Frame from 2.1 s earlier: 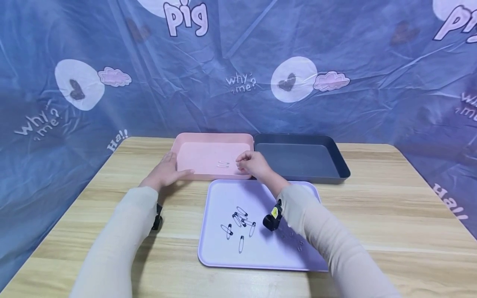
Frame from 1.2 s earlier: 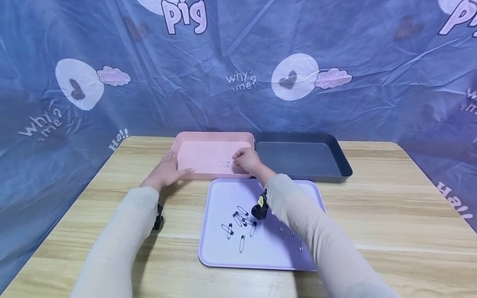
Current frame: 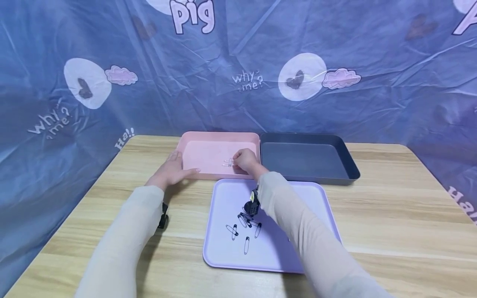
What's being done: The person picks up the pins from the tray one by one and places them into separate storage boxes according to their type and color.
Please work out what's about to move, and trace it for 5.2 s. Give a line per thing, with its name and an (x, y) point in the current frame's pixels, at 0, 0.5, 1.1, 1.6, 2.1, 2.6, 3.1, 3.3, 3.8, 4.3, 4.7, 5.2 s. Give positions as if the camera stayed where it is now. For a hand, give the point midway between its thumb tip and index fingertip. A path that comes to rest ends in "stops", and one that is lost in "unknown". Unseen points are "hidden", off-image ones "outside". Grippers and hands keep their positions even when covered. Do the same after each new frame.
right hand: (238, 162) (242, 161) (249, 163) (256, 170) (263, 181) (276, 193) (291, 206) (295, 211) (305, 222) (313, 230) (312, 236) (314, 237)

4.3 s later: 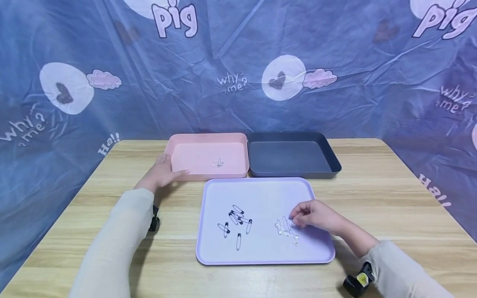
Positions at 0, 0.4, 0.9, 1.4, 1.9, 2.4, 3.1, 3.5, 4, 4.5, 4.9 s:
silver safety pin: hidden hidden (292, 229) (292, 225) (284, 215) (276, 202) (259, 187) (248, 172) (239, 163) (229, 158) (223, 157)
right hand: (299, 222) (299, 228) (300, 229) (301, 225) (293, 215) (283, 201) (264, 185) (256, 175) (248, 164) (237, 160) (230, 159)

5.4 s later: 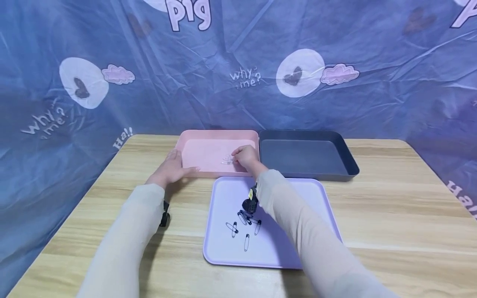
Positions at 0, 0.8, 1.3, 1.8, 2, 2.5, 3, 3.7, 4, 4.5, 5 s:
right hand: (239, 158) (238, 157) (237, 157) (248, 158) (251, 159) (259, 168) (268, 181) (283, 198) (292, 209) (304, 225) (310, 240)

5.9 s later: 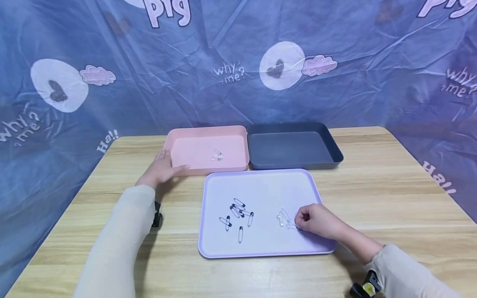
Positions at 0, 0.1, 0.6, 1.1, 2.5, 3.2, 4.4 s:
silver safety pin: (297, 226) (296, 226) (295, 223) (296, 218) (261, 180) (241, 165) (215, 156)
right hand: (303, 227) (303, 227) (303, 224) (302, 218) (267, 178) (245, 160) (220, 153)

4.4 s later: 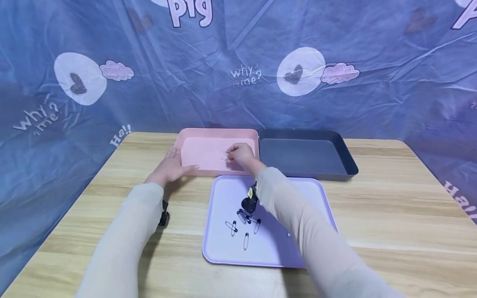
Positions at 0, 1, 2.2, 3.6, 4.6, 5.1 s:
right hand: (231, 156) (229, 156) (245, 160) (271, 185) (296, 208) (306, 220)

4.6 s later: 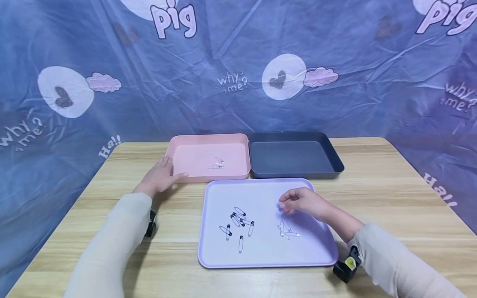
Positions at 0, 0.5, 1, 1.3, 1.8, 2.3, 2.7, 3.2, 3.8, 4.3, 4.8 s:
silver safety pin: (293, 234) (293, 234) (293, 234) (293, 234) (293, 234) (293, 234) (293, 235) (291, 230) (269, 203) (248, 177) (234, 166)
right hand: (286, 206) (296, 218) (300, 228) (300, 234) (301, 237) (303, 237) (302, 239) (302, 235) (279, 207) (256, 181) (241, 168)

